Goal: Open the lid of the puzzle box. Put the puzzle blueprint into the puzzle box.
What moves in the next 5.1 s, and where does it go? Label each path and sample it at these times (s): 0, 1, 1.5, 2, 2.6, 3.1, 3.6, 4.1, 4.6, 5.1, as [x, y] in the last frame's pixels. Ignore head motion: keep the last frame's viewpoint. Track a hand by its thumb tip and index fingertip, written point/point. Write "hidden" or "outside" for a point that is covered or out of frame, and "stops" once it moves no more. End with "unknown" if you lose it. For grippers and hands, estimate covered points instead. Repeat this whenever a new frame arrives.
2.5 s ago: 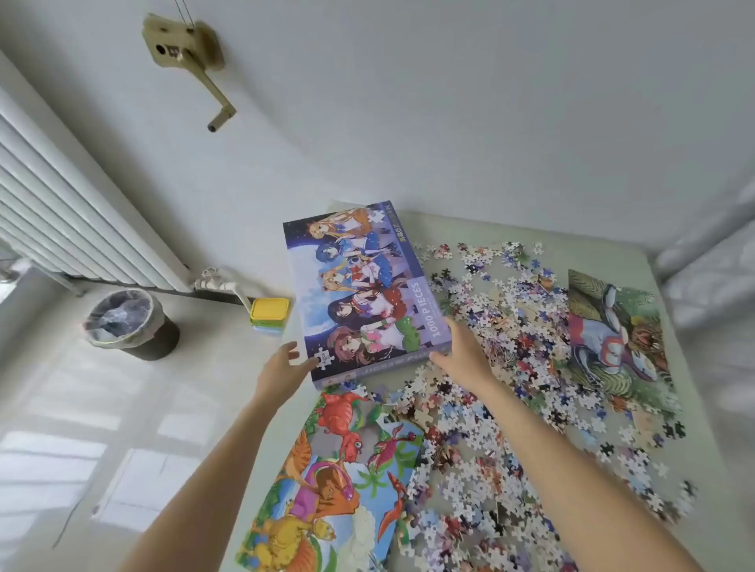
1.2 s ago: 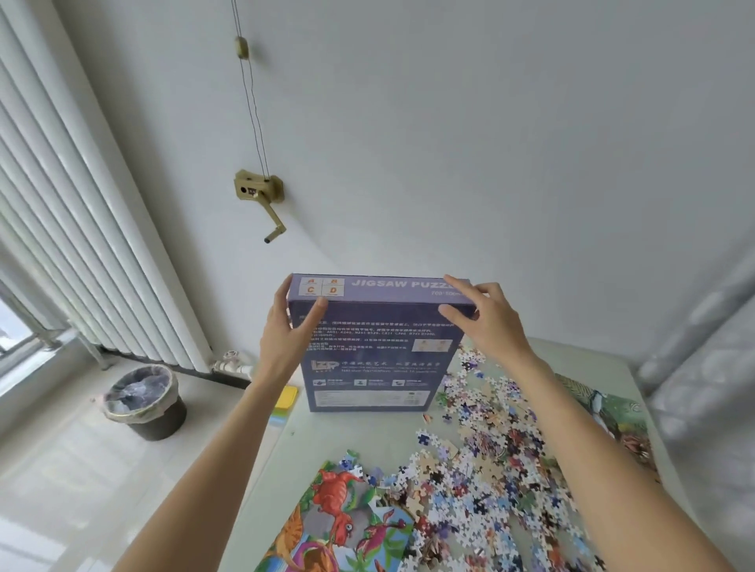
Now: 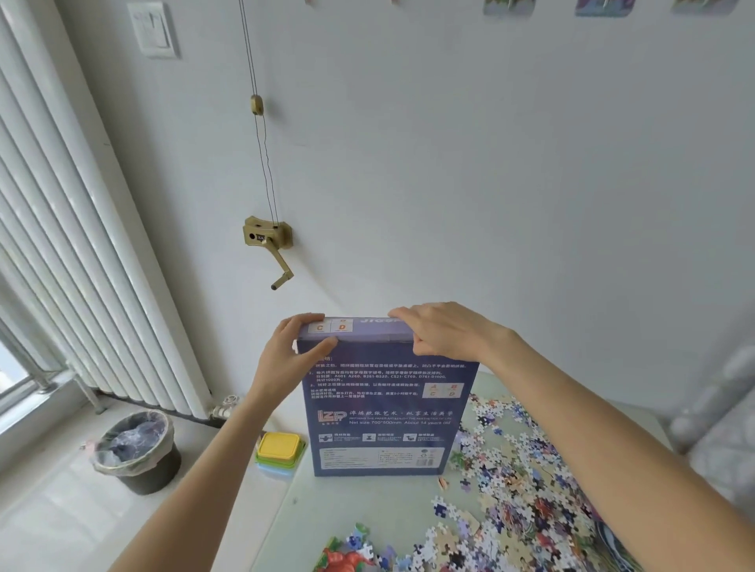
colorful dinosaur picture sheet: [344, 561] [344, 561] [344, 561] [344, 561] [344, 561] [344, 561] [344, 561] [344, 561] outside outside
left hand: [335, 337]/[325, 317] [343, 318]/[311, 289] [331, 318]/[324, 290] [293, 312]/[306, 297] [303, 319]/[315, 301] [303, 309]/[312, 296] [307, 317]/[310, 297] [338, 515]/[333, 484] outside [407, 518]/[406, 514]
right hand: [416, 336]/[393, 312] [449, 280]/[447, 285] [441, 300]/[461, 279] [486, 318]/[470, 300] [465, 321]/[457, 302] [464, 318]/[464, 297] [473, 320]/[466, 309] [421, 527]/[423, 496] outside outside

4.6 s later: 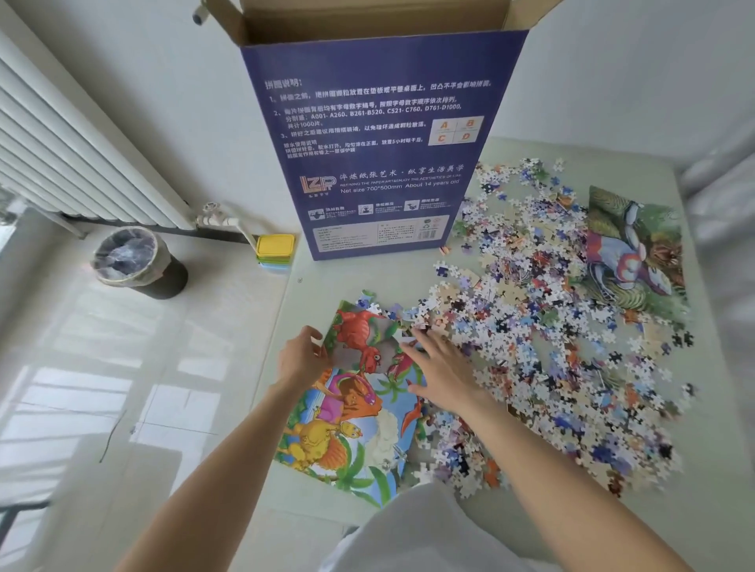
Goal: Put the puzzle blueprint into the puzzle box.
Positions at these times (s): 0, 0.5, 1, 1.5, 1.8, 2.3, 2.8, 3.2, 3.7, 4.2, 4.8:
colorful dinosaur picture sheet: [352, 401] [550, 327] [747, 265] [737, 250] outside [505, 372] [485, 338] [625, 346] hidden hidden hidden
green Ultraman picture sheet: [635, 254] [635, 254] [635, 254] [646, 245] [624, 222] [486, 354] [459, 356] [487, 328] [467, 85] outside [383, 13]
left hand: [333, 357]/[321, 340] [417, 275]/[415, 271] [519, 251]/[521, 259] [520, 250]/[522, 245] [499, 259]/[511, 253] [450, 365]/[411, 337] [429, 354]/[412, 315] [439, 326]/[438, 290] [345, 45]/[341, 1] outside outside/[263, 3]
right hand: [407, 382]/[402, 338] [521, 336]/[517, 311] [615, 308]/[620, 281] [638, 286]/[620, 277] [658, 281]/[640, 263] [478, 434]/[467, 414] [518, 344]/[520, 322] [551, 316]/[554, 320] [625, 44]/[641, 42] outside outside

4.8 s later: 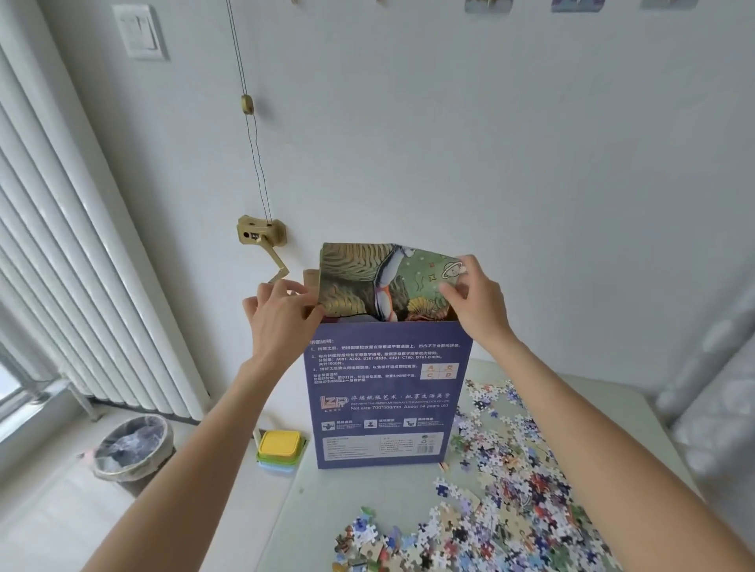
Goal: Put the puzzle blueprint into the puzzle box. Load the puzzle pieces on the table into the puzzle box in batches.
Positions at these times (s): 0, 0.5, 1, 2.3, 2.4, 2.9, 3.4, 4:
pile of loose puzzle pieces: [507, 501] [507, 501] [507, 501] [556, 569] [556, 566] outside [540, 563] [543, 539]
left hand: [320, 300]/[319, 302] [323, 309]/[317, 305] [413, 406]/[416, 401] outside outside outside outside outside/[414, 553]
right hand: [440, 281]/[451, 267] [434, 305]/[431, 298] [471, 427]/[469, 425] outside outside outside outside outside/[461, 531]

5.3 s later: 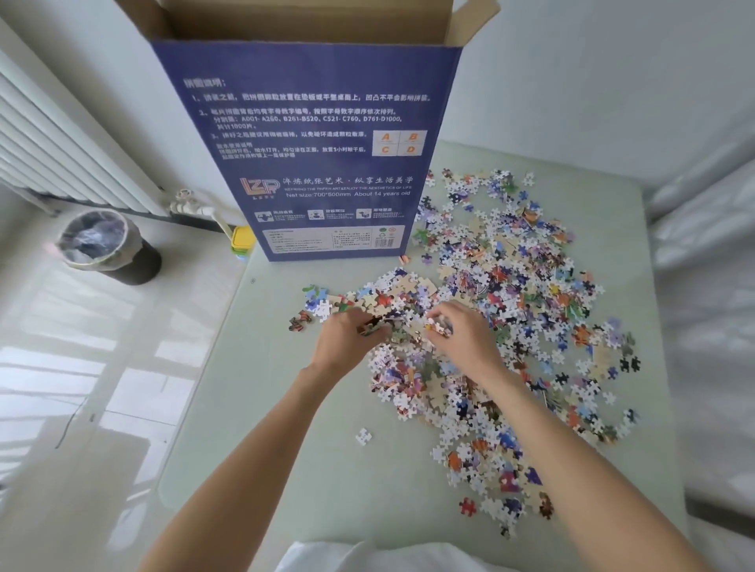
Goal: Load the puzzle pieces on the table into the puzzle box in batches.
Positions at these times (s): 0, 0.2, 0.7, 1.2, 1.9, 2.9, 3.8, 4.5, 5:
handful of puzzle pieces: [372, 323] [367, 282] outside [280, 4] hidden hidden hidden hidden hidden
handful of puzzle pieces: [439, 324] [451, 285] outside [354, 18] hidden hidden hidden hidden hidden
handful of puzzle pieces: hidden hidden hidden hidden hidden [342, 307] [372, 327] [362, 334] [349, 313]
handful of puzzle pieces: hidden hidden hidden hidden hidden [383, 299] [396, 322] [397, 330] [423, 315]
left hand: [387, 325]/[363, 340] [387, 284]/[356, 300] outside [302, 8]/outside [280, 17]/[285, 4] [358, 327]/[326, 282] [381, 340]/[366, 316] [365, 341]/[360, 331] [363, 317]/[358, 315]
right hand: [422, 331]/[428, 317] [429, 293]/[436, 274] outside [340, 31]/[336, 19] [329, 18]/[325, 21] [376, 328]/[392, 261] [398, 336]/[389, 311] [396, 337]/[393, 327] [412, 320]/[414, 307]

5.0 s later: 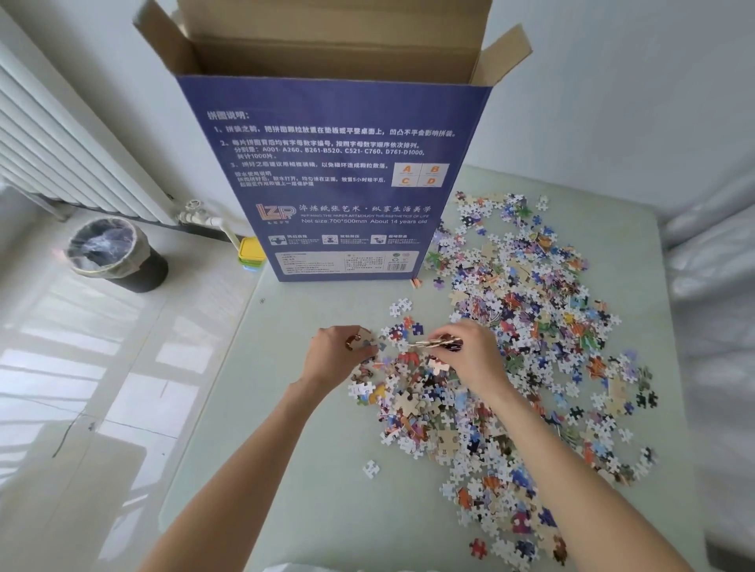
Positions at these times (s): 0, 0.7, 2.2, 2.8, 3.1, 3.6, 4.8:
handful of puzzle pieces: [360, 340] outside hidden hidden hidden hidden hidden
handful of puzzle pieces: [436, 346] [403, 3] hidden hidden hidden hidden hidden
handful of puzzle pieces: hidden hidden hidden [394, 379] [402, 386] [410, 393] [381, 378]
handful of puzzle pieces: hidden hidden hidden [417, 381] [419, 389] [429, 400] [461, 387]
left hand: [375, 345]/[369, 342] [305, 16]/[251, 26] [302, 68]/[318, 69] [400, 409]/[389, 337] [410, 417]/[401, 354] [407, 412]/[408, 377] [392, 383]/[389, 376]
right hand: [425, 350]/[427, 337] [390, 22]/outside [400, 91]/[388, 84] [406, 417]/[424, 338] [405, 413]/[424, 354] [413, 421]/[432, 378] [444, 397]/[462, 365]

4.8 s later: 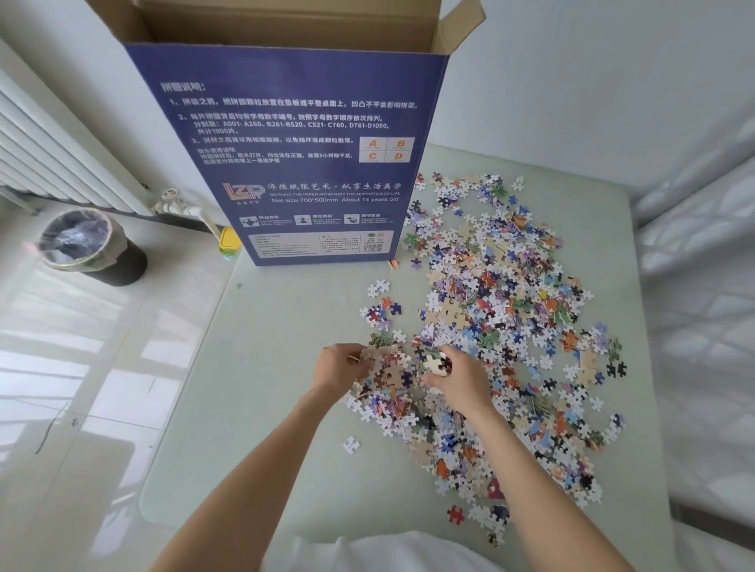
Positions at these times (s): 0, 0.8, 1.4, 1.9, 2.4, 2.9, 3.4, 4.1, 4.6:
handful of puzzle pieces: [360, 357] [339, 124] [273, 31] [249, 27] hidden hidden hidden hidden hidden
handful of puzzle pieces: [438, 363] [470, 201] outside [321, 2] [300, 13] hidden hidden hidden hidden
handful of puzzle pieces: hidden hidden hidden hidden hidden hidden [411, 364] [413, 396] [413, 394]
left hand: [370, 362]/[367, 356] [336, 129]/[344, 115] [265, 25]/[265, 12] outside/[229, 38] [244, 65]/[248, 54] [236, 41]/[248, 30] [394, 353]/[388, 293] [397, 422]/[402, 367] [407, 413]/[400, 372]
right hand: [420, 373]/[439, 343] [445, 225]/[463, 182] outside [310, 24]/outside [280, 24]/[287, 2] [356, 91]/[342, 90] [443, 394]/[456, 341] [418, 419]/[431, 352] [438, 401]/[428, 365]

